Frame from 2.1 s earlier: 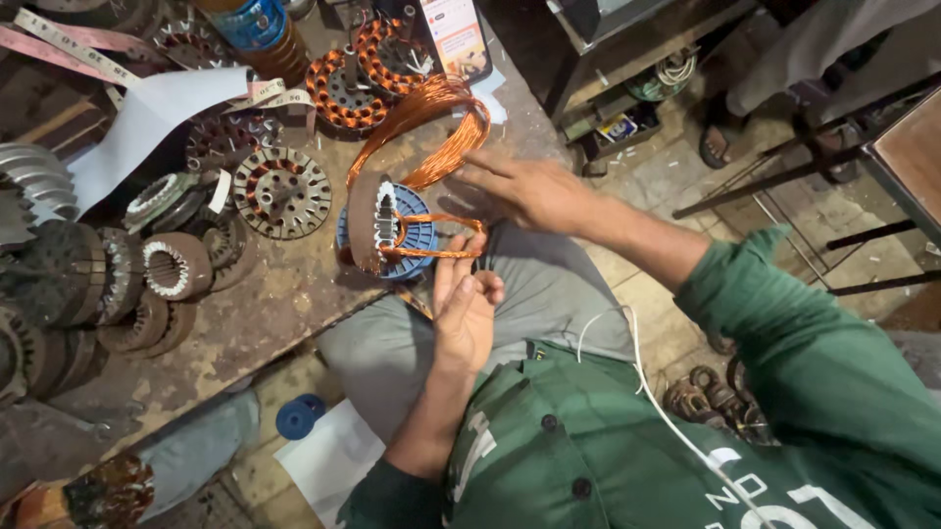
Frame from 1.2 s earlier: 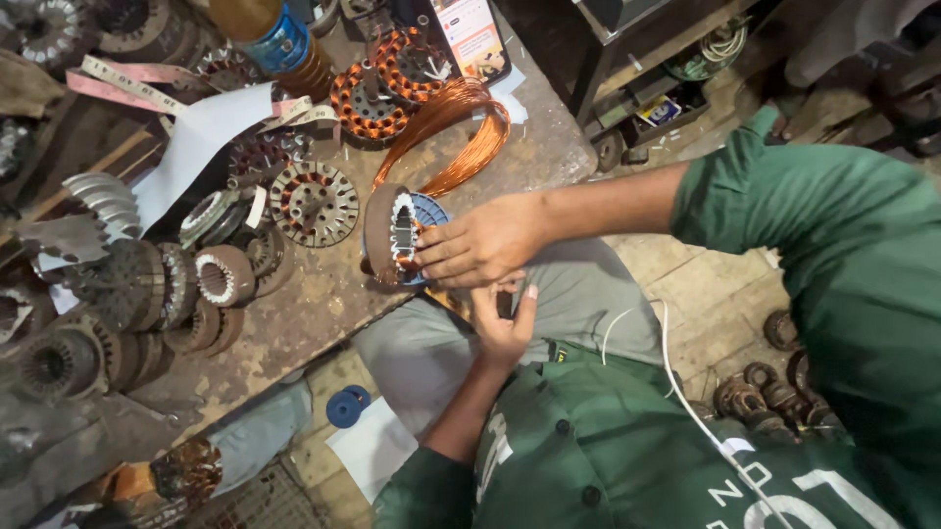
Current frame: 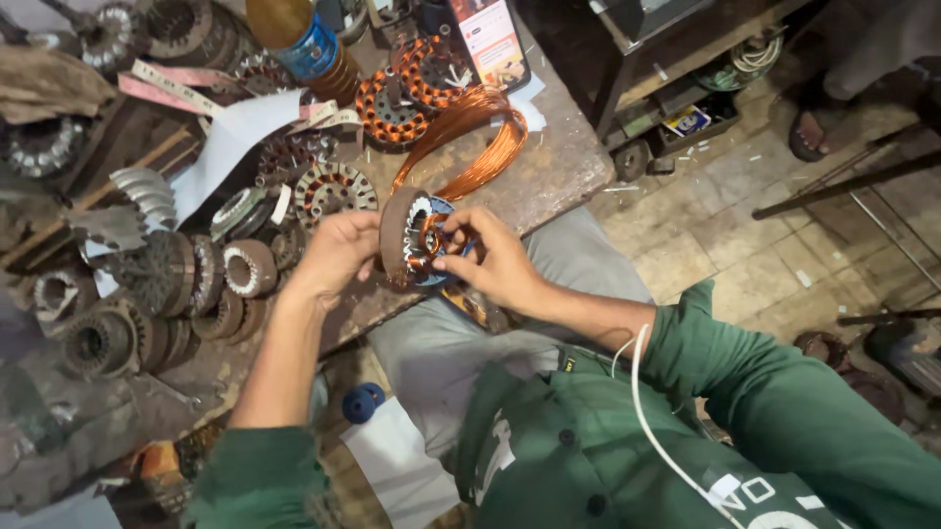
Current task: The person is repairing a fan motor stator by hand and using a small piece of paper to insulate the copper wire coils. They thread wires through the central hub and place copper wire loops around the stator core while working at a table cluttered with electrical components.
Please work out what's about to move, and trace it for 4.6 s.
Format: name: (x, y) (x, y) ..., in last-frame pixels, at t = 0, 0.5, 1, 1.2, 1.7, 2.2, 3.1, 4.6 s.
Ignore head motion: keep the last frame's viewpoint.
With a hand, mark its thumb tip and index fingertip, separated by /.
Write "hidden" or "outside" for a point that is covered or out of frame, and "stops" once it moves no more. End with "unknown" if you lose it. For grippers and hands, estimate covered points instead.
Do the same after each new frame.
brown stator core with white slot liners: (404, 237) (416, 228) (418, 229) (417, 233) (423, 241) (411, 229) stops
left hand: (391, 235)/(404, 226) (405, 226)/(406, 225) (417, 234)/(409, 235) (400, 232)/(401, 211) (415, 242)/(424, 232) (415, 236)/(417, 205) (403, 233)/(411, 210) (425, 233)/(418, 210)
right hand: (441, 265)/(450, 231) (452, 235)/(443, 212) (443, 234)/(433, 216) (447, 236)/(435, 216) (455, 242)/(445, 227) (443, 227)/(438, 214) stops

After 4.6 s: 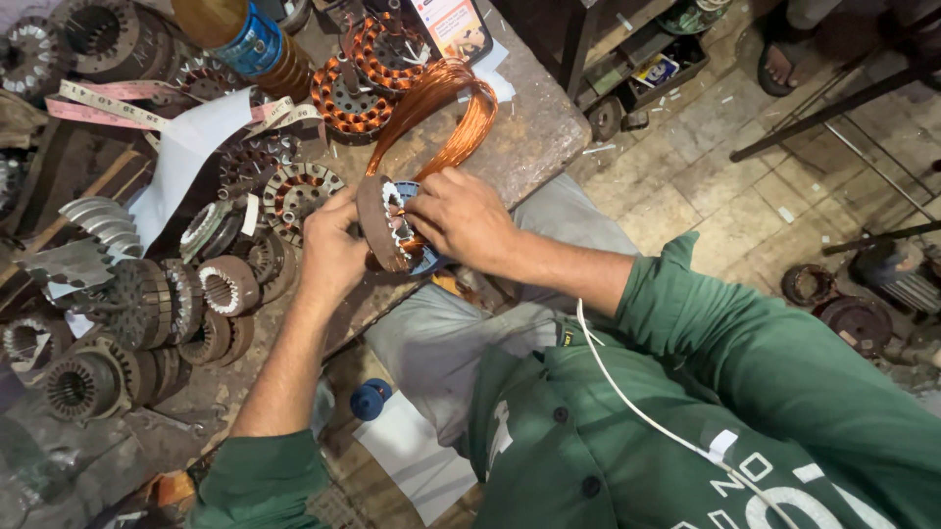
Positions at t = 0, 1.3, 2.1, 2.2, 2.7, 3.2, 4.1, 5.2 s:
small white insulating paper piece: hidden hidden hidden hidden hidden hidden (499, 86) (492, 272)
left hand: (398, 225)/(387, 202) (378, 234)/(374, 209) (372, 239)/(373, 225) (369, 237)/(370, 222) (371, 230)/(370, 215) (376, 224)/(380, 187) (342, 275)/(324, 256) (494, 275)/(496, 264)
right hand: (413, 223)/(412, 208) (423, 225)/(419, 206) (410, 223)/(410, 212) (415, 226)/(414, 215) (420, 220)/(420, 209) (416, 224)/(419, 214) (507, 87)/(555, 34) (504, 283)/(492, 260)

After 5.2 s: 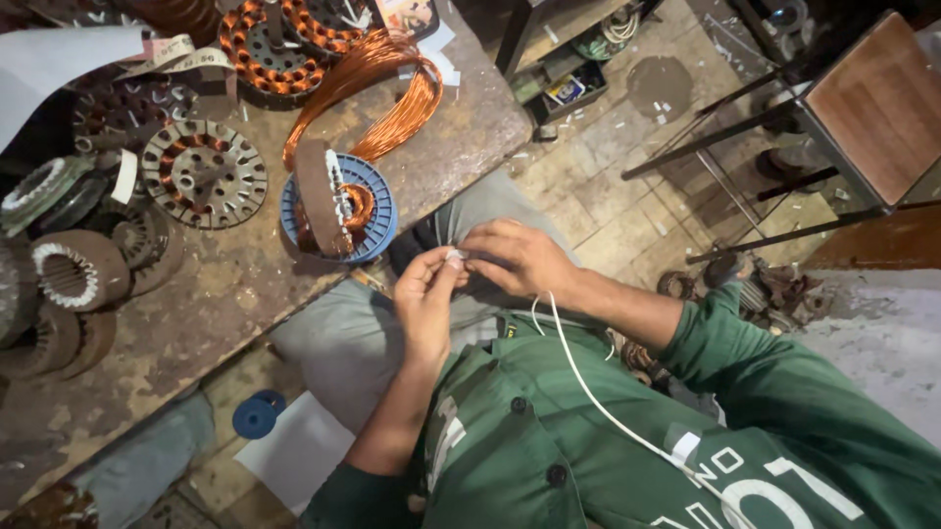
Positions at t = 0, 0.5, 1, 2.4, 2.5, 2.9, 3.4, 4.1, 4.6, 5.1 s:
brown stator core with white slot liners: (324, 198) (324, 198) (324, 198) (336, 194) (340, 195) (337, 191) (332, 192) (327, 191) (338, 184) (340, 173)
small copper wire coil: hidden hidden hidden hidden hidden hidden hidden hidden (400, 139) (374, 151)
small white insulating paper piece: (456, 257) (448, 274) (440, 166) (381, 167) (381, 170) (374, 174) (369, 176) hidden hidden hidden
left hand: (454, 261)/(455, 250) (447, 278)/(451, 268) (238, 226)/(218, 208) (356, 190)/(352, 154) (357, 188)/(354, 153) (355, 187)/(353, 155) (346, 179)/(350, 149) (294, 136)/(311, 125) (322, 177)/(336, 166) (316, 185)/(341, 168)
right hand: (473, 269)/(465, 244) (464, 284)/(457, 262) (461, 183)/(459, 163) (400, 180)/(394, 163) (396, 184)/(390, 167) (387, 190)/(385, 175) (383, 177)/(380, 166) (405, 148)/(398, 132) (414, 140)/(408, 130) (383, 187)/(364, 161)

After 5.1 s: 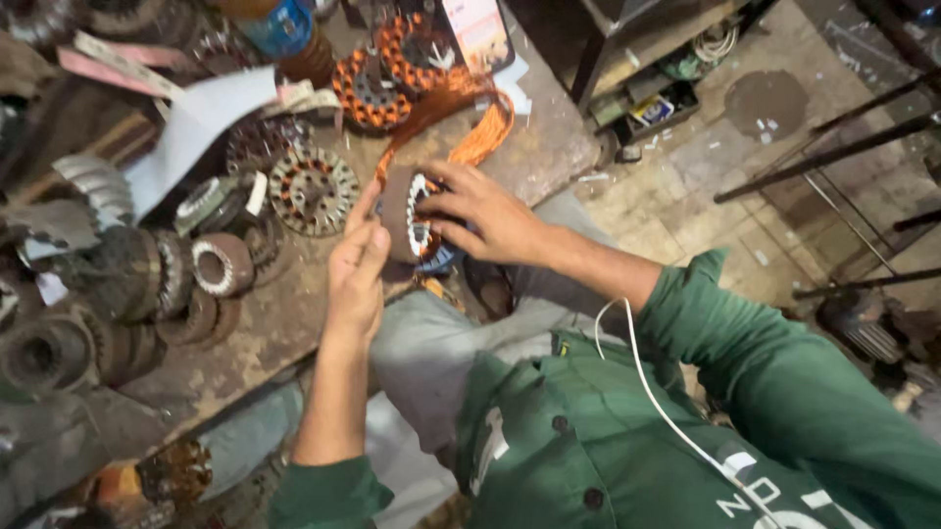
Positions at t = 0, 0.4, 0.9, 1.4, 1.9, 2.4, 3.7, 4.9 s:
left hand: (380, 230)/(402, 214) (356, 230)/(376, 204) (392, 228)/(403, 190) (391, 230)/(406, 195) (402, 228)/(409, 202) (402, 229)/(403, 215) (418, 232)/(418, 201) (389, 242)/(408, 208)
right hand: (438, 229)/(421, 207) (442, 234)/(425, 211) (448, 226)/(438, 213) (441, 239)/(434, 218) (443, 234)/(435, 211) (449, 235)/(441, 218) (437, 222)/(434, 211) (443, 233)/(439, 220)

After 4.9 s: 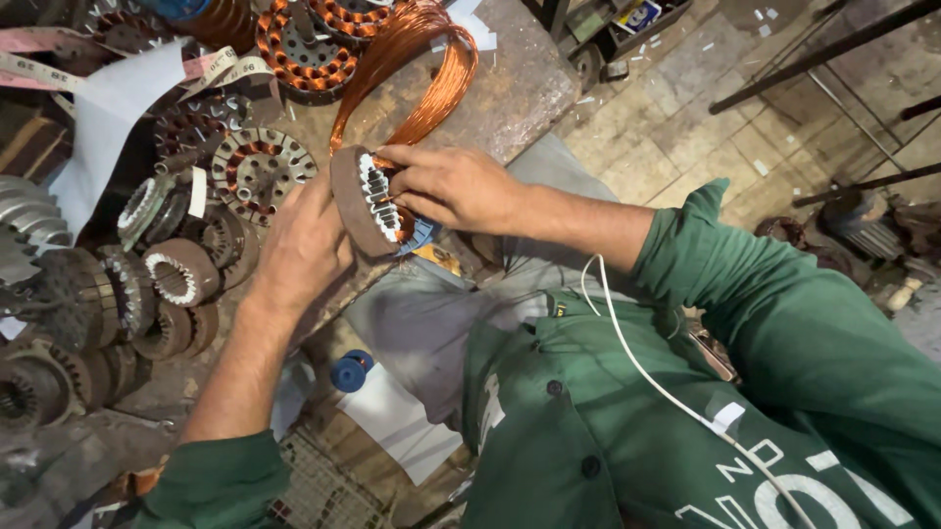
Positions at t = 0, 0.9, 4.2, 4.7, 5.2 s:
brown stator core with white slot liners: (366, 201) hidden hidden (342, 229) (342, 229)
small copper wire coil: (403, 225) hidden hidden (385, 243) (385, 243)
small copper wire coil: (385, 170) hidden hidden (374, 203) (374, 203)
left hand: (347, 222)/(359, 182) (528, 120)/(545, 62) (394, 187)/(382, 137) (335, 325)/(338, 294) (426, 298)/(445, 282)
right hand: (404, 204)/(397, 190) (460, 233)/(446, 207) (400, 278)/(377, 248) (522, 49)/(539, 9) (509, 64)/(522, 37)

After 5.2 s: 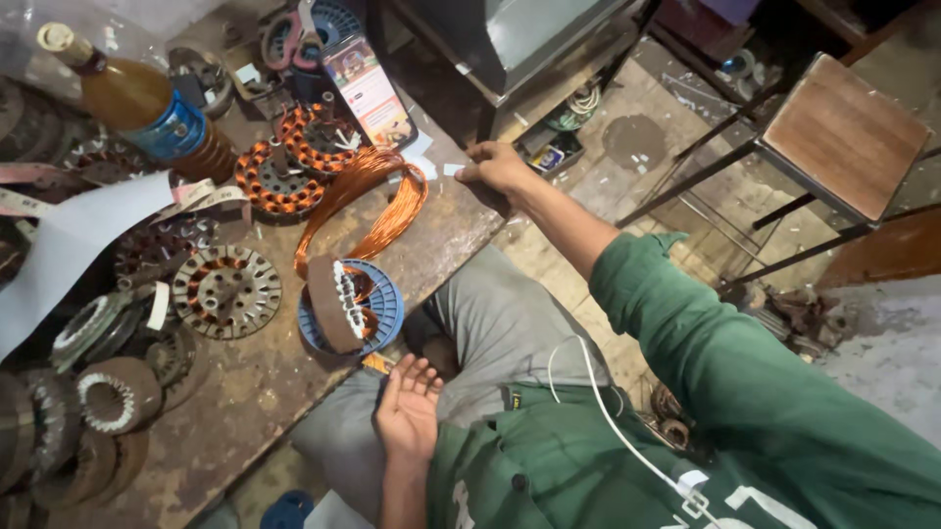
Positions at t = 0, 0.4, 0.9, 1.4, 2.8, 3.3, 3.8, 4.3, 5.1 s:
brown stator core with white slot liners: (335, 304) (335, 304) (335, 304) (335, 304) (329, 294) (331, 293) (331, 290) (328, 296) (312, 296)
small copper wire coil: (365, 319) (365, 319) (365, 319) (365, 319) (362, 313) (358, 315) (360, 313) (357, 317) (344, 319)
small copper wire coil: (359, 282) (359, 282) (359, 282) (359, 282) (350, 271) (349, 270) (354, 267) (347, 273) (340, 276)
small white insulating paper piece: (453, 170) (468, 182) (424, 347) (424, 356) (346, 281) (346, 282) (347, 282) (347, 292) hidden
left hand: (392, 375)/(409, 359) (426, 367)/(430, 358) (433, 351)/(427, 337) (414, 374)/(405, 353) (367, 349)/(328, 301) (359, 347)/(327, 303) (358, 346)/(331, 299) (354, 349)/(332, 306) (349, 348)/(322, 306)
right hand: (456, 173)/(463, 155) (483, 187)/(475, 179) (446, 368)/(428, 344) (431, 365)/(418, 345) (367, 299)/(355, 283) (388, 302)/(351, 279) (364, 296)/(354, 282) (365, 300)/(353, 286) (387, 307)/(343, 295)

